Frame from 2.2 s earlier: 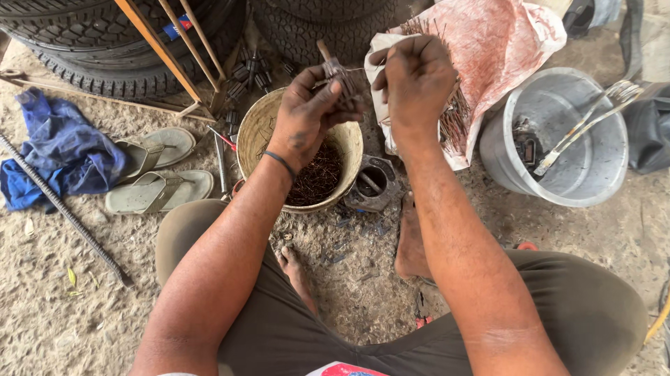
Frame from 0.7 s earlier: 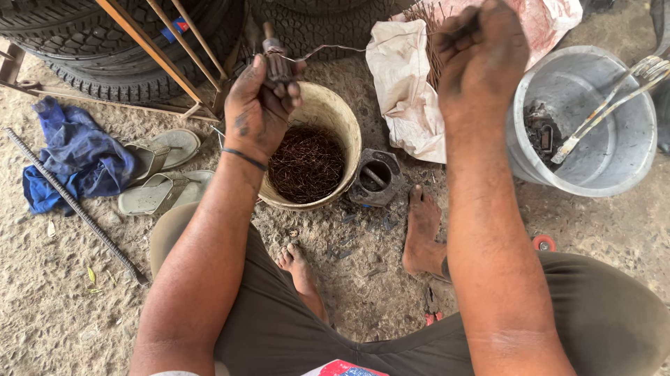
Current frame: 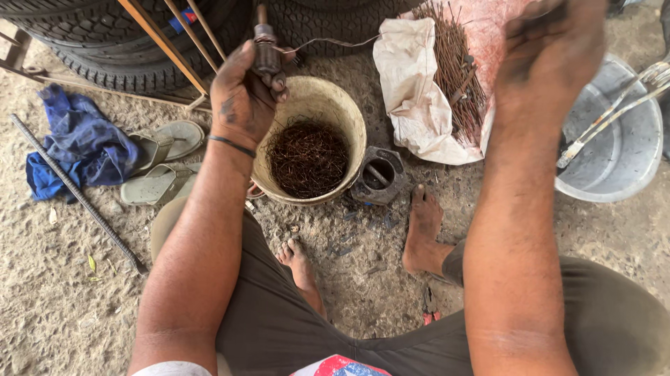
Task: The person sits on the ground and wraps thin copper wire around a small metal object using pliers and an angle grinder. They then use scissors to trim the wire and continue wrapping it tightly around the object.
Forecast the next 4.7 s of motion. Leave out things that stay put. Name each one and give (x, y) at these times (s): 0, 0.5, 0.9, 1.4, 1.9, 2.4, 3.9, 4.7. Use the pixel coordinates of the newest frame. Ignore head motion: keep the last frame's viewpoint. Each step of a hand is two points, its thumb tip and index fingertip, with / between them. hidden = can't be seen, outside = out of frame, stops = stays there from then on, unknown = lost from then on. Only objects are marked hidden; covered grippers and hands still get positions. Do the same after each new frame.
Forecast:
small metal motor armature: (266, 52) (279, 52) (319, 75) (296, 63) (298, 57) (321, 63) (262, 48) (260, 75)
thin copper wire strand: (335, 42) (337, 64) (338, 79) (324, 84) (331, 87) (338, 91) hidden hidden
left hand: (246, 46)/(262, 38) (286, 57)/(277, 46) (309, 67)/(315, 60) (287, 54)/(287, 50) (279, 51)/(292, 43) (319, 58)/(316, 52) (283, 44)/(281, 49) (272, 115)/(265, 38)
right hand: outside/(560, 1) (481, 37)/(515, 8) (342, 91)/(341, 76) (343, 96)/(345, 96) (361, 93)/(365, 88) (348, 90)/(345, 84) (427, 34)/(418, 51) (319, 167)/(317, 163)

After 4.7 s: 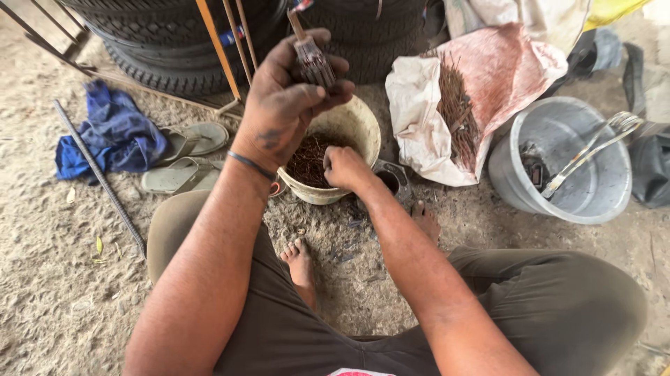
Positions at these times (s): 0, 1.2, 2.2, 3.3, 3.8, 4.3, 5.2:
small metal motor armature: (313, 61) (353, 62) (356, 88) hidden hidden hidden hidden
cream bucket of copper scrap: (325, 146) (303, 136) (334, 145) stops
left hand: (317, 95)/(322, 32) (370, 77)/(350, 47) (371, 109)/(355, 69) (326, 110)/(325, 109) (303, 122)/(300, 123) (265, 129)/(263, 130) (249, 116)/(247, 121)
right hand: (331, 173)/(329, 169) (330, 164)/(338, 154) (375, 99)/(376, 95) (520, 198)/(527, 205) (439, 296)/(449, 286) (508, 299)/(518, 292) (268, 212)/(268, 191)

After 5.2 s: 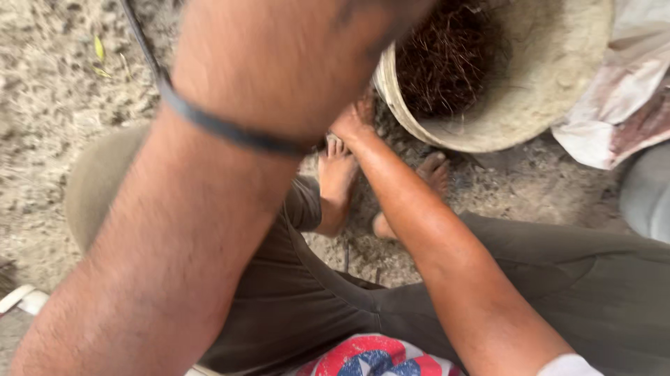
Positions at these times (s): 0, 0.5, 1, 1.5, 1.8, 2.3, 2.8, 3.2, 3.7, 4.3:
small metal motor armature: hidden hidden hidden hidden outside (669, 200) outside outside outside outside
orange-handled scissors: hidden hidden (306, 59) (431, 214) outside outside outside hidden outside outside
left hand: (357, 42)/(347, 43) (364, 20)/(351, 36) unknown
right hand: (317, 105)/(329, 73) (330, 99)/(333, 88) (325, 109)/(328, 103) (442, 205)/(444, 189) outside outside outside outside outside outside

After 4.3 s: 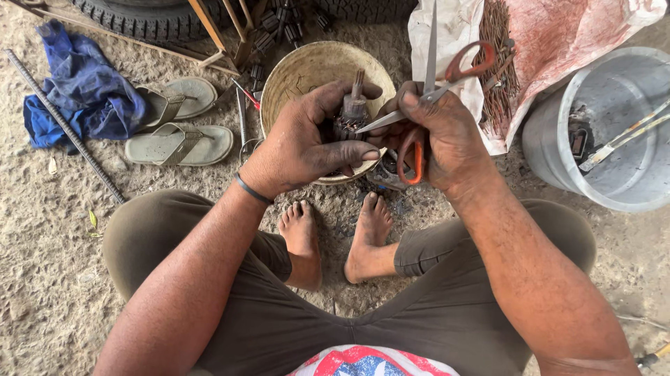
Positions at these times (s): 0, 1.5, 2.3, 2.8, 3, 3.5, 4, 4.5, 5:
small metal motor armature: (353, 117) (331, 94) (352, 107) (308, 76) (334, 115) (299, 88) (249, 59) (327, 95) (308, 83)
orange-handled scissors: (429, 99) (459, 98) (462, 96) (506, 86) (562, 79) (616, 71) (636, 59) (436, 95) (439, 95)
thin copper wire strand: hidden (367, 129) (391, 101) (400, 93) (406, 105) (418, 99) (431, 97) (396, 97) (365, 98)
left hand: (375, 158)/(376, 92) (328, 84)/(330, 53) (362, 127)/(352, 76) (307, 71)/(315, 47) (346, 141)/(331, 86) (304, 120)/(300, 77) (245, 58)/(245, 27) (346, 111)/(332, 63) (332, 94)/(305, 56)
right hand: (411, 94)/(401, 102) (413, 92)/(402, 105) (410, 97)/(424, 121) (453, 87)/(464, 107) (498, 64)/(503, 84) (565, 50)/(572, 66) (601, 39)/(601, 58) (403, 104)/(405, 70) (404, 98)/(404, 98)

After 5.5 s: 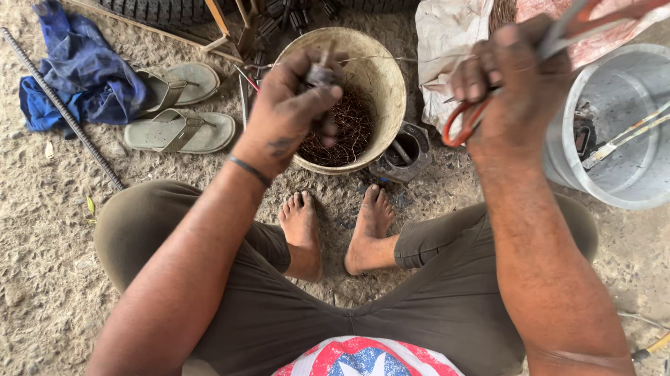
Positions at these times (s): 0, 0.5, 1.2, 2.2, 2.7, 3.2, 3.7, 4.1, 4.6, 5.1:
small metal motor armature: (322, 84) (341, 122) (332, 68) (340, 89) (349, 84) (344, 73) (353, 78) (354, 84) (351, 89) (354, 92)
orange-handled scissors: (546, 50) (441, 74) (498, 63) (435, 90) (452, 72) (432, 86) (446, 79) (456, 81) (462, 96) (454, 95)
thin copper wire strand: (393, 59) (382, 87) hidden hidden hidden hidden hidden hidden hidden hidden
left hand: (329, 79)/(329, 58) (320, 133)/(326, 120) (347, 98)/(344, 34) (376, 119)/(355, 50) (350, 96)/(352, 39) (341, 75)/(342, 36) (351, 88)/(351, 38) (363, 115)/(352, 42) (368, 119)/(357, 55) (374, 125)/(362, 64)
right hand: (503, 32)/(508, 73) (408, 87)/(416, 92) (452, 58)/(438, 62) (384, 99)/(387, 93) (407, 86)/(401, 81) (381, 108)/(387, 111) (395, 99)/(400, 98) (414, 81)/(408, 83) (414, 93)/(406, 90) (412, 93)/(404, 98)

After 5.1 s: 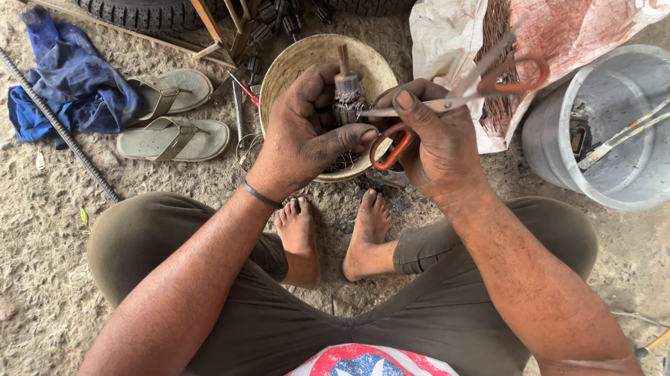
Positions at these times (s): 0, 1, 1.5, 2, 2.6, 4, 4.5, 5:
small metal motor armature: (349, 99) (342, 94) (334, 93) (335, 99) (327, 73) (297, 79) (304, 85) (333, 105)
orange-handled scissors: (450, 102) (411, 101) (440, 85) (411, 96) (402, 114) (433, 105) (412, 123) (424, 110)
thin copper wire strand: hidden (369, 111) (374, 95) (361, 107) (355, 106) (366, 88) (367, 94) (368, 99)
left hand: (369, 133)/(356, 71) (347, 97)/(350, 69) (370, 112)/(328, 77) (341, 78)/(346, 85) (340, 68)/(328, 58) (266, 42)/(296, 48) (286, 46)/(301, 54) (334, 80)/(337, 90)
right hand: (407, 101)/(399, 105) (379, 120)/(373, 124) (406, 98)/(405, 104) (385, 114)/(384, 116) (378, 130)/(377, 126) (415, 94)/(431, 111) (406, 104)/(404, 116) (393, 95)/(395, 99)

